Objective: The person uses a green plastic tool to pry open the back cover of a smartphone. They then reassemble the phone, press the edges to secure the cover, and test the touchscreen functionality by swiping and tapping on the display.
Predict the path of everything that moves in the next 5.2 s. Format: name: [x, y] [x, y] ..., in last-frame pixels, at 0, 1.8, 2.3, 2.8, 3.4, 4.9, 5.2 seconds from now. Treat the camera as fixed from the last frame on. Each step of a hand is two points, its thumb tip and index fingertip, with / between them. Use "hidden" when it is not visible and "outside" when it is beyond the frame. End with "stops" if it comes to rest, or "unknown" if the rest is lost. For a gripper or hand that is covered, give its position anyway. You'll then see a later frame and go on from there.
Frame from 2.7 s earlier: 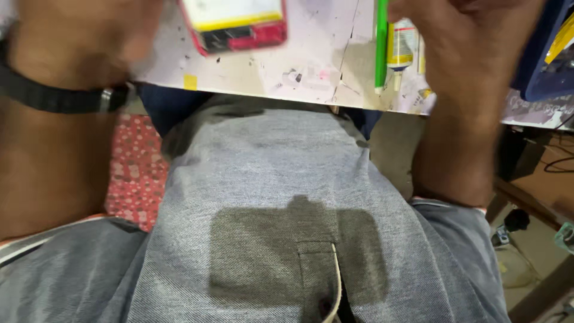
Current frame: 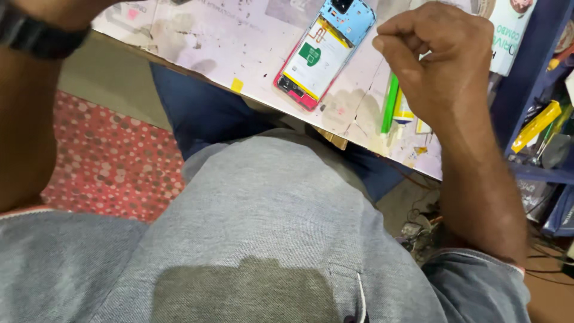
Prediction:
metallic green precision screwdriver: hidden [397, 47] [348, 34] [386, 29] [401, 15] [419, 61] [413, 59]
right hand: [387, 43]/[392, 38] [365, 54]/[402, 31] [327, 46]/[381, 7] [368, 26]/outside [379, 31]/outside [384, 63]/[500, 36] [382, 68]/[488, 41]

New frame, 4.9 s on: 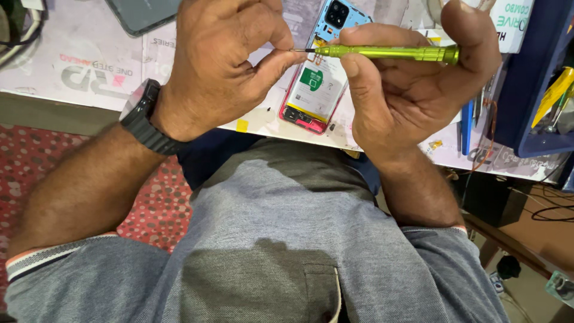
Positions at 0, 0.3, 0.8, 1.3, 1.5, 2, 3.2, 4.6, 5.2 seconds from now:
metallic green precision screwdriver: [381, 52] [376, 50] [389, 105] [363, 108] [362, 104] [358, 102] [333, 103] [335, 106] [325, 106]
left hand: [292, 60]/[273, 52] [292, 63]/[277, 43] [277, 121]/[282, 81] [277, 113]/[279, 81] [280, 111]/[279, 82] [283, 109]/[280, 79] [281, 111]/[277, 87] stops
right hand: [350, 56]/[459, 18] [349, 61]/[450, 24] [370, 106]/[457, 85] [351, 116]/[418, 91] [347, 111]/[414, 87] [344, 107]/[408, 81] [320, 109]/[351, 79] [323, 110]/[363, 82] [315, 114]/[338, 83]

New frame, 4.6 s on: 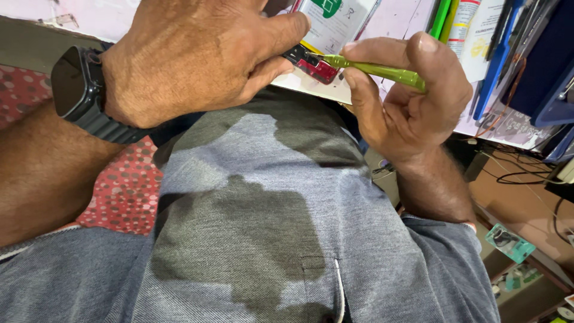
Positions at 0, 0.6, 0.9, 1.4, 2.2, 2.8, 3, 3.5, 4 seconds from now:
red smartphone with exposed battery: [335, 14] [338, 14] [334, 16] [337, 17] outside outside outside outside outside
metallic green precision screwdriver: [370, 69] [361, 70] [356, 67] [336, 69] [351, 58] [368, 33] [370, 37] [364, 39] [366, 42]
left hand: [288, 64]/[287, 30] [290, 67]/[285, 32] [291, 70]/[288, 33] [285, 69]/[297, 31] [302, 61]/[293, 23] [296, 50]/[302, 4] [296, 54]/[306, 4] [294, 48]/[306, 4] [295, 49]/[309, 9]
right hand: [346, 71]/[430, 39] [339, 77]/[401, 39] [330, 92]/[377, 47] [337, 85]/[367, 57] [344, 82]/[375, 42] [365, 48]/[400, 2] [348, 61]/[393, 12] [351, 64]/[393, 17] [364, 49]/[390, 10]

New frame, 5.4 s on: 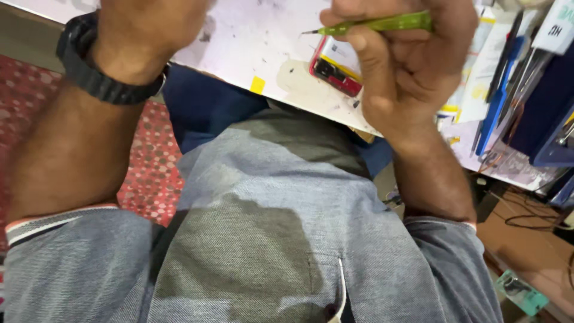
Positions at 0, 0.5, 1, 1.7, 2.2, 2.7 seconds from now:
metallic green precision screwdriver: [372, 26] [320, 24] [365, 18] [377, 37] [389, 42] [385, 39]
right hand: [357, 27]/outside [307, 31]/outside [349, 25]/outside [361, 38]/outside [371, 46]/outside [368, 42]/outside

